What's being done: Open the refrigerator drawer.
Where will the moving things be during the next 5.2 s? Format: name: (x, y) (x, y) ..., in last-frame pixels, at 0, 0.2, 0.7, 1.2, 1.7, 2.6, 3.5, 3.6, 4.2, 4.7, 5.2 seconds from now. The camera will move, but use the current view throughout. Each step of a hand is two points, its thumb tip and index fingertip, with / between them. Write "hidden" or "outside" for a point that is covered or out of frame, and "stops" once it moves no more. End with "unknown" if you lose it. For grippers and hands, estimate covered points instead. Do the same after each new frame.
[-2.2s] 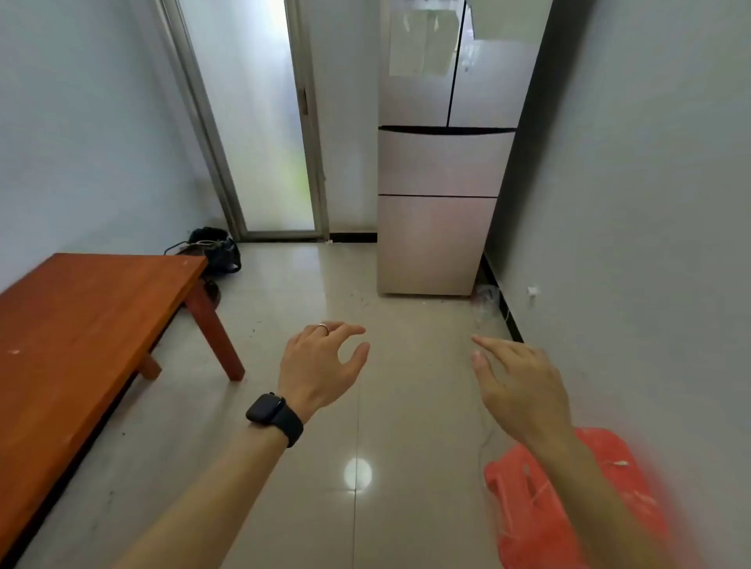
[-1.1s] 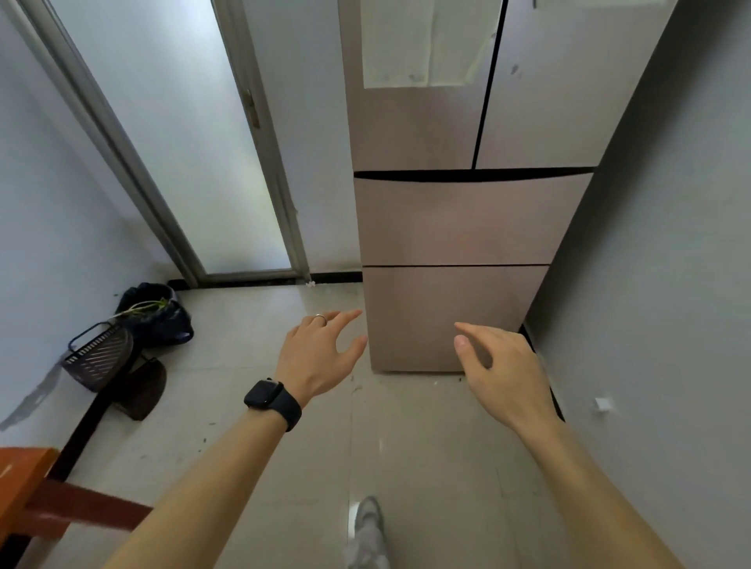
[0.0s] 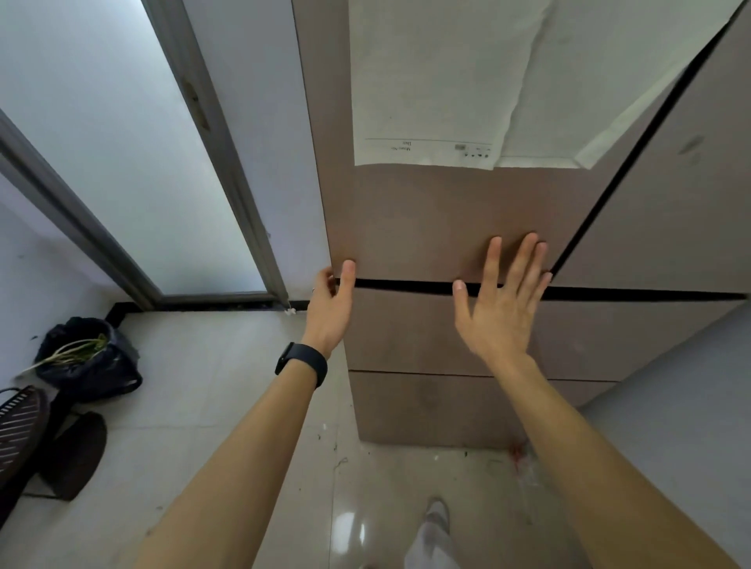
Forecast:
refrigerator middle compartment door: (516, 334) (516, 334) (544, 351) (526, 446) (653, 528) outside outside stops
clear plastic refrigerator drawer: hidden hidden (529, 311) (529, 311) (529, 311) (529, 311) (529, 311) (529, 311) (515, 306) (515, 325) (513, 365)
left hand: (350, 261)/(343, 266) (350, 262)/(343, 271) (370, 343)/(360, 344) (546, 311)/(586, 279) (626, 306)/(678, 255) (631, 301)/(678, 250) (567, 257)/(621, 234) (564, 260)/(618, 236) (561, 264)/(611, 244) (567, 270)/(613, 241) (573, 265)/(622, 235)
right hand: (463, 283)/(506, 239) (462, 284)/(505, 240) (490, 349)/(496, 316) (566, 414)/(571, 404) outside outside (576, 363)/(575, 350) (543, 340)/(542, 332) (519, 290)/(499, 285) (535, 306)/(501, 312) (530, 376)/(509, 384)

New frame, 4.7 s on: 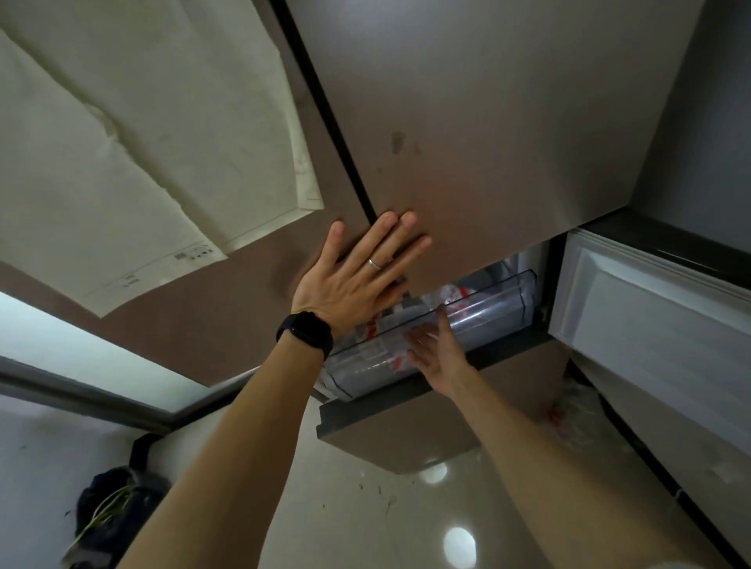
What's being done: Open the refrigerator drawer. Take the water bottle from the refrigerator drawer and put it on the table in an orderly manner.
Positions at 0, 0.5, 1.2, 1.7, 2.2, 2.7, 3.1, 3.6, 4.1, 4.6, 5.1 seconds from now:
clear plastic refrigerator drawer: (428, 334) (441, 377) (450, 393) (450, 393) (450, 393) (450, 393) (450, 393) (450, 393) (450, 393) (450, 393) hidden
water bottle with red label and white cap: hidden (388, 438) (388, 438) (388, 438) (392, 439) (397, 418) (469, 390) (504, 372) (471, 374) outside hidden
water bottle with red label and white cap: hidden (484, 412) (484, 412) (449, 420) (455, 399) (478, 389) (510, 390) (541, 374) (547, 365) outside hidden
left hand: (410, 282)/(427, 240) (410, 277)/(427, 233) (397, 313)/(419, 263) (374, 449)/(374, 415) (393, 454)/(391, 418) (407, 431)/(405, 378) (473, 391)/(483, 329) (535, 392)/(490, 345) (493, 383)/(453, 350) outside unknown
right hand: (436, 308)/(414, 324) (451, 388)/(443, 400) (475, 455)/(470, 456) (458, 406)/(464, 384) (456, 400)/(458, 365) (483, 371)/(495, 352) (499, 379)/(507, 363) (517, 403)/(517, 356) (523, 390)/(528, 355) outside/(342, 504) unknown

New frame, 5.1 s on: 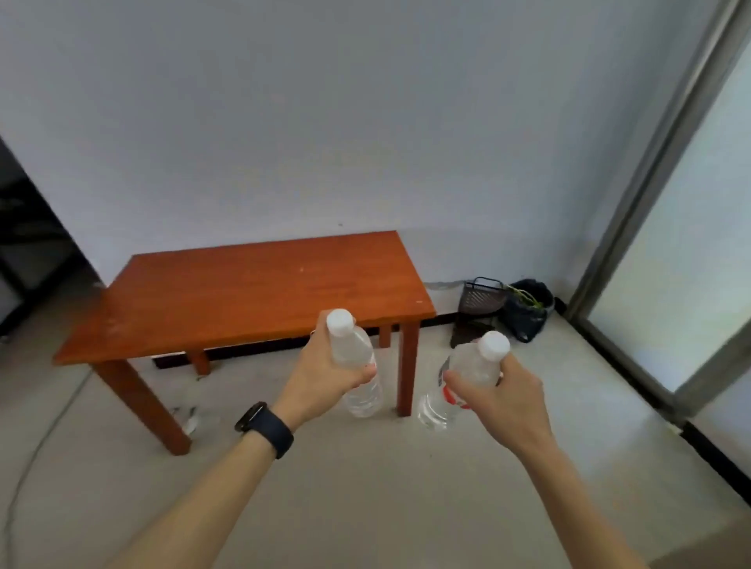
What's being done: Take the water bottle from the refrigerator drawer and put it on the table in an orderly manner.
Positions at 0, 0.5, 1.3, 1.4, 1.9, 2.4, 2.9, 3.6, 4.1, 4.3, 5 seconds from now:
water bottle with red label and white cap: (354, 365) (177, 348) (151, 279) (149, 274) (143, 234) (150, 220) (149, 222) (154, 237) stops
water bottle with red label and white cap: (461, 381) (266, 342) (209, 273) (200, 269) (177, 233) (168, 217) (177, 229) (171, 231) stops
left hand: (376, 369)/(353, 322) (196, 346)/(169, 312) (164, 280)/(156, 268) (162, 275)/(155, 263) (151, 240)/(150, 229) (158, 227)/(157, 215) (159, 230)/(145, 214) (160, 243)/(160, 243) (160, 242)/(156, 238) (156, 243)/(148, 244) (240, 240)/(250, 242)
right hand: (449, 376)/(471, 365) (254, 336)/(273, 327) (202, 270)/(218, 265) (194, 264)/(210, 260) (172, 233)/(189, 228) (165, 218)/(177, 212) (168, 243)/(189, 229) (166, 243)/(178, 238) (166, 248)/(184, 240) (167, 244)/(179, 239) (243, 237)/(254, 237)

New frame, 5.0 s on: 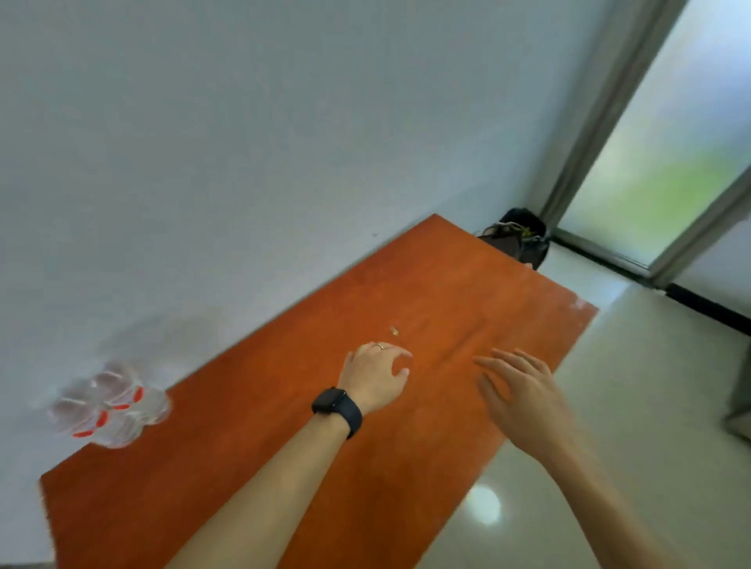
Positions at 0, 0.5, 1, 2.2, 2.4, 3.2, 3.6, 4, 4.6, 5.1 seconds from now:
left hand: (408, 366)/(412, 355) outside outside outside outside outside outside outside outside outside
right hand: (479, 376)/(474, 359) outside outside outside outside outside outside outside outside outside

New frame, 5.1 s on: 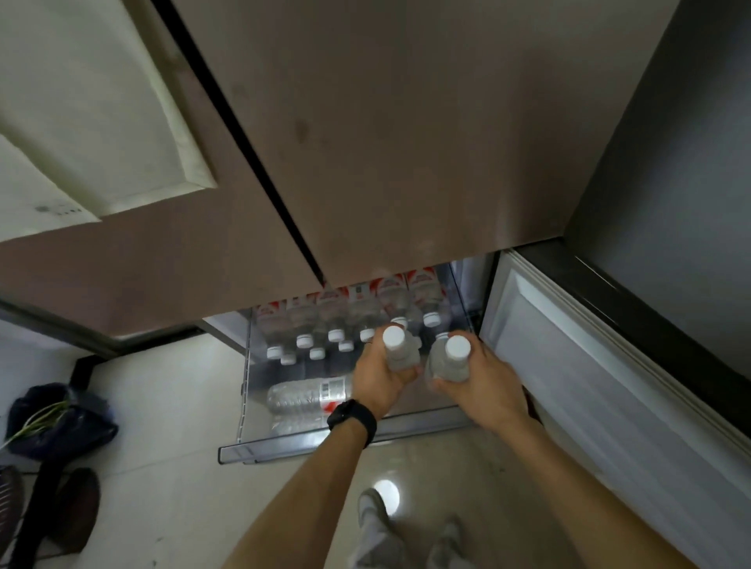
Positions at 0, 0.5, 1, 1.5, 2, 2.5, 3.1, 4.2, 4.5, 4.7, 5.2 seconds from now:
water bottle with red label and white cap: (401, 351) (268, 388) outside hidden hidden hidden hidden hidden hidden hidden hidden
water bottle with red label and white cap: (448, 361) (378, 381) outside hidden hidden hidden hidden hidden hidden hidden hidden
left hand: (422, 367)/(406, 331) (302, 405)/(254, 361) outside unknown
right hand: (428, 379)/(446, 341) (357, 411)/(371, 350) outside unknown

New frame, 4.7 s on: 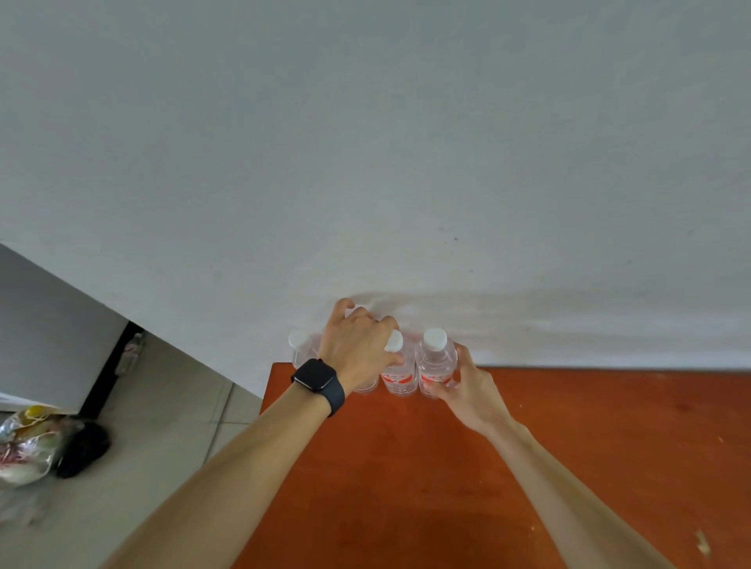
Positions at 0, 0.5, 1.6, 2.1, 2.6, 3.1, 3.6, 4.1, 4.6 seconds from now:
left hand: (407, 351)/(391, 326) (394, 339)/(380, 322) (387, 351)/(395, 320) outside/(557, 528) unknown
right hand: (424, 381)/(445, 342) (412, 374)/(439, 344) (427, 393)/(454, 351) outside unknown

